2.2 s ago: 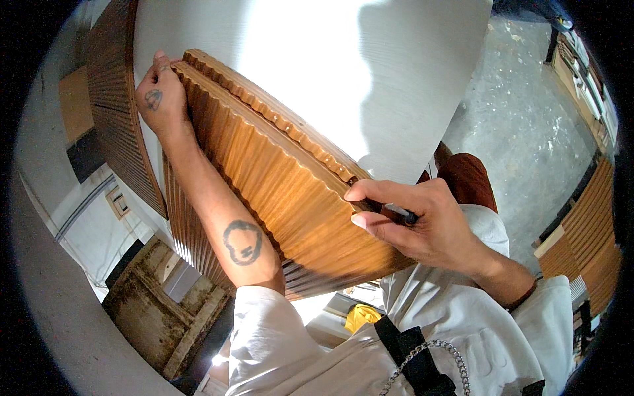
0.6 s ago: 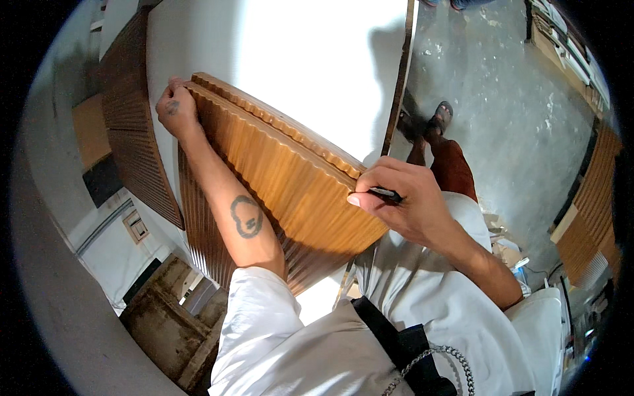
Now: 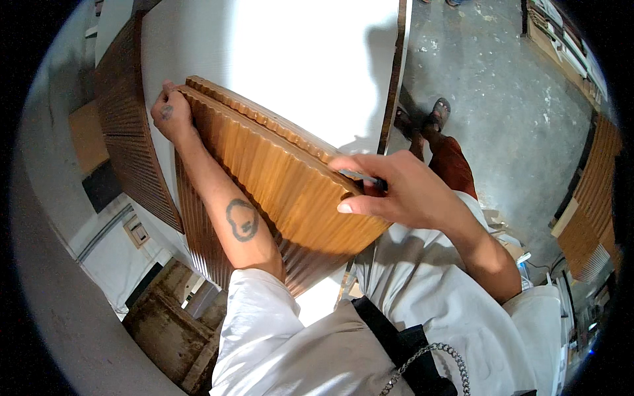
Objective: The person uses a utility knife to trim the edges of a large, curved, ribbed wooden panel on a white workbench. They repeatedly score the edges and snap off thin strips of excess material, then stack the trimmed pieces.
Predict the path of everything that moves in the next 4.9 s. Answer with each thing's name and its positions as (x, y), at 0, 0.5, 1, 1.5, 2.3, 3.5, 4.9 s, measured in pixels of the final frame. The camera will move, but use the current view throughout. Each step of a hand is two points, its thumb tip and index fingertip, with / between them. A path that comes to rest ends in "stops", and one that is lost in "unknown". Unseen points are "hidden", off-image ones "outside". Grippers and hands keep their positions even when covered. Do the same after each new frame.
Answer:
yellow-handled screwdriver-like tool: (374, 182) (377, 178) (391, 187) (446, 214) (457, 200) (507, 150) (316, 15)
left hand: (166, 81)/(178, 90) (168, 78)/(184, 86) (166, 81)/(180, 88) (215, 86)/(214, 86) (384, 214)/(377, 197) (382, 211)/(370, 192) (249, 118)/(237, 122)
right hand: (347, 205)/(344, 170) (345, 198)/(352, 175) (357, 207)/(363, 182) (431, 217)/(429, 204) (449, 200)/(448, 191) (500, 142)/(495, 147) (277, 24)/(280, 40)

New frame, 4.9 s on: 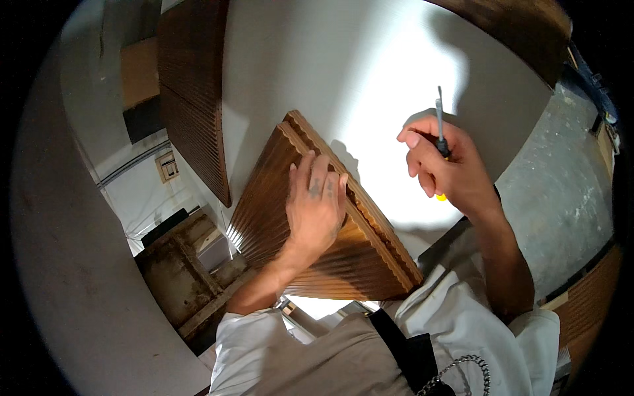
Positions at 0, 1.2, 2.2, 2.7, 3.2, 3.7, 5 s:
yellow-handled screwdriver-like tool: (442, 147) (460, 142) (458, 147) (458, 146) (452, 146) (447, 152) (442, 157)
ribbed wooden panel: (302, 246) (302, 246) (302, 246) (302, 246) (303, 236) (308, 223) (320, 210)
left hand: (341, 179)/(329, 176) (301, 143)/(278, 122) (381, 220)/(352, 179) (407, 312)/(417, 301) (345, 271)/(319, 274) (323, 282)/(306, 279) (319, 291)/(305, 281)
right hand: (407, 137)/(401, 147) (432, 133)/(417, 150) (437, 123)/(416, 142) (439, 121)/(411, 132) (426, 131)/(411, 121) (418, 136)/(410, 136) (421, 119)/(415, 130)

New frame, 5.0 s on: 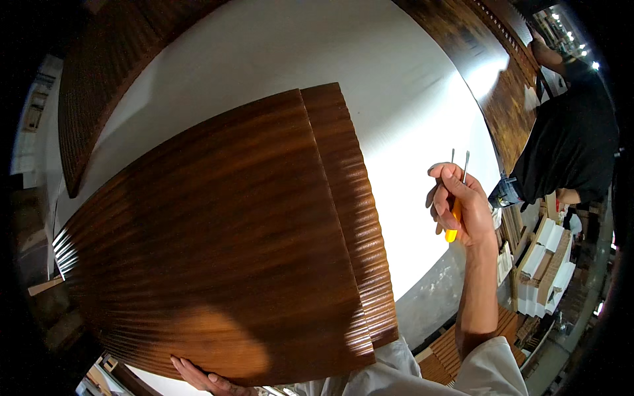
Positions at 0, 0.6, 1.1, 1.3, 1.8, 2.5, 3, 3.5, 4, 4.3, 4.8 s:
yellow-handled screwdriver-like tool: (458, 201) hidden hidden hidden (472, 232) (336, 98) (426, 225) (438, 321) (409, 368) (409, 371) (366, 382)
ribbed wooden panel: (213, 252) (175, 267) (175, 267) (175, 267) (175, 267) (180, 279) (216, 325) (220, 333) (230, 301) (285, 286) (310, 246)
ribbed wooden panel: (359, 213) (359, 213) (359, 213) (359, 213) (359, 213) (360, 246) (395, 343) outside outside outside outside
left hand: (215, 377)/(180, 358) (259, 392)/(219, 385) (441, 244)/(435, 209) (434, 180)/(400, 154) (373, 328)/(382, 321) (305, 352)/(268, 350) (319, 395)/(293, 386) outside outside/(229, 394) outside/(227, 377) outside/(242, 376)
right hand: (448, 167)/(434, 175) (344, 94)/(311, 60) (451, 305)/(431, 306) (465, 278)/(454, 266) (462, 207)/(453, 204) (338, 111)/(307, 79) (428, 233)/(407, 213) (433, 325)/(416, 313) (402, 372)/(394, 360) (402, 375)/(399, 366) (355, 389)/(353, 384)

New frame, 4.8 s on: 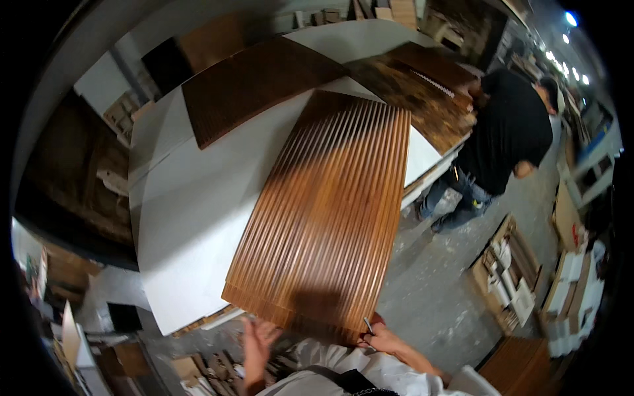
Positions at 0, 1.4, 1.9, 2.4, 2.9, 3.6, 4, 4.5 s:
yellow-handled screwdriver-like tool: (372, 332) (338, 211) (364, 232) (386, 250) (404, 266) (367, 179) (211, 236) (241, 279)
ribbed wooden panel: (332, 198) (278, 194) (282, 179) (300, 161) (303, 176) (303, 176) (303, 176) (293, 195)
ribbed wooden panel: (292, 320) (214, 256) (211, 232) hidden hidden (206, 244) stops
left hand: (242, 320)/(259, 316) (260, 307)/(231, 286) (243, 284)/(239, 261) (310, 231)/(315, 204) (399, 165)/(404, 143) (368, 186)/(369, 185) (220, 228)/(229, 239) (243, 278)/(234, 276)
right hand: (361, 337)/(360, 338) (338, 225)/(358, 208) (334, 228)/(331, 224) (359, 281)/(360, 263) (399, 266)/(394, 263) (359, 167)/(344, 169) (326, 163)/(326, 152) (401, 122)/(411, 131)

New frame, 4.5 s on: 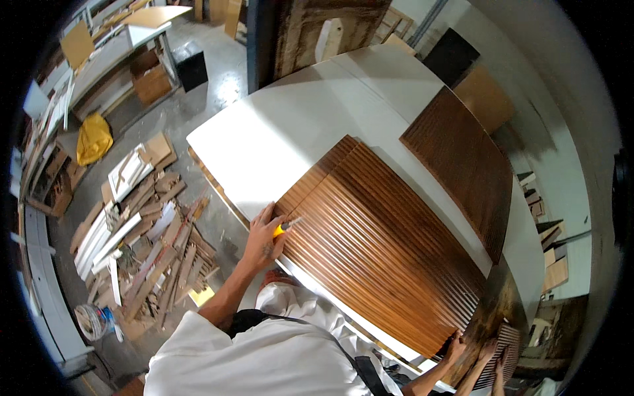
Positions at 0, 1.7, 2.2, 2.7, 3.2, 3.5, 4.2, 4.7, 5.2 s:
yellow-handled screwdriver-like tool: (283, 228) (347, 135) (273, 178) (267, 206) (263, 185) (351, 152) (366, 164) (404, 128) (408, 124)
ribbed wooden panel: (376, 247) (381, 247) (373, 250) (377, 245) (377, 245) (364, 247) stops
ribbed wooden panel: (444, 144) (444, 144) (444, 144) (444, 144) (444, 144) (444, 144) (439, 146) (444, 148) (457, 166)
left hand: (286, 231)/(284, 218) (354, 141)/(339, 142) (288, 181)/(284, 187) (280, 209)/(272, 215) (276, 182)/(267, 194) (353, 165)/(354, 163) (368, 166)/(369, 161) (406, 134)/(400, 130) (400, 134)/(394, 125)
right hand: (460, 329)/(452, 339) (462, 334)/(461, 341) (462, 331)/(454, 338) (459, 328)/(455, 334) (450, 327)/(447, 333) (461, 273)/(467, 270) (435, 193)/(452, 189) (458, 207)/(466, 209) (478, 224)/(479, 221)

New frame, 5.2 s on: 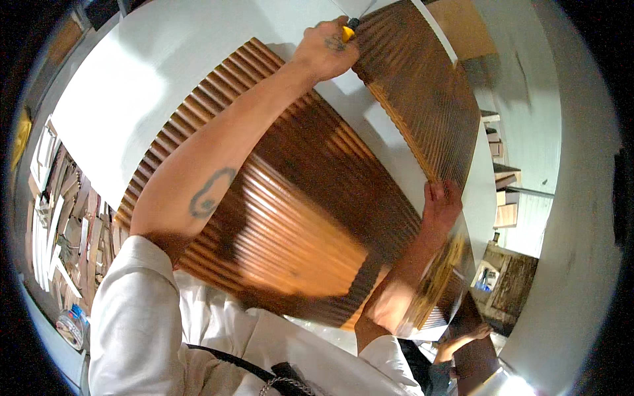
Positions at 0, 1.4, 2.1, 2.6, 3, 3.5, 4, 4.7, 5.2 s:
yellow-handled screwdriver-like tool: (351, 29) (138, 210) (201, 324) (202, 304) (197, 270) (132, 177) (188, 92) (136, 192) (144, 183)
ribbed wooden panel: (421, 99) (318, 232) (326, 230) (306, 215) (313, 197) (260, 212) (272, 202) (193, 196) (172, 191)
left hand: (336, 43)/(327, 29) (145, 225)/(148, 184) (200, 319)/(214, 306) (202, 310)/(218, 295) (188, 268)/(204, 249) (133, 188)/(127, 150) (175, 114)/(182, 105) (146, 200)/(143, 164) (153, 199)/(150, 151)
right hand: (438, 179)/(439, 172) (335, 305)/(354, 296) (353, 282)/(372, 285) (270, 291)/(314, 275) (292, 311)/(322, 296) (358, 323)/(374, 309) (359, 320)/(375, 307) (287, 205)/(311, 175) (221, 150)/(247, 113)

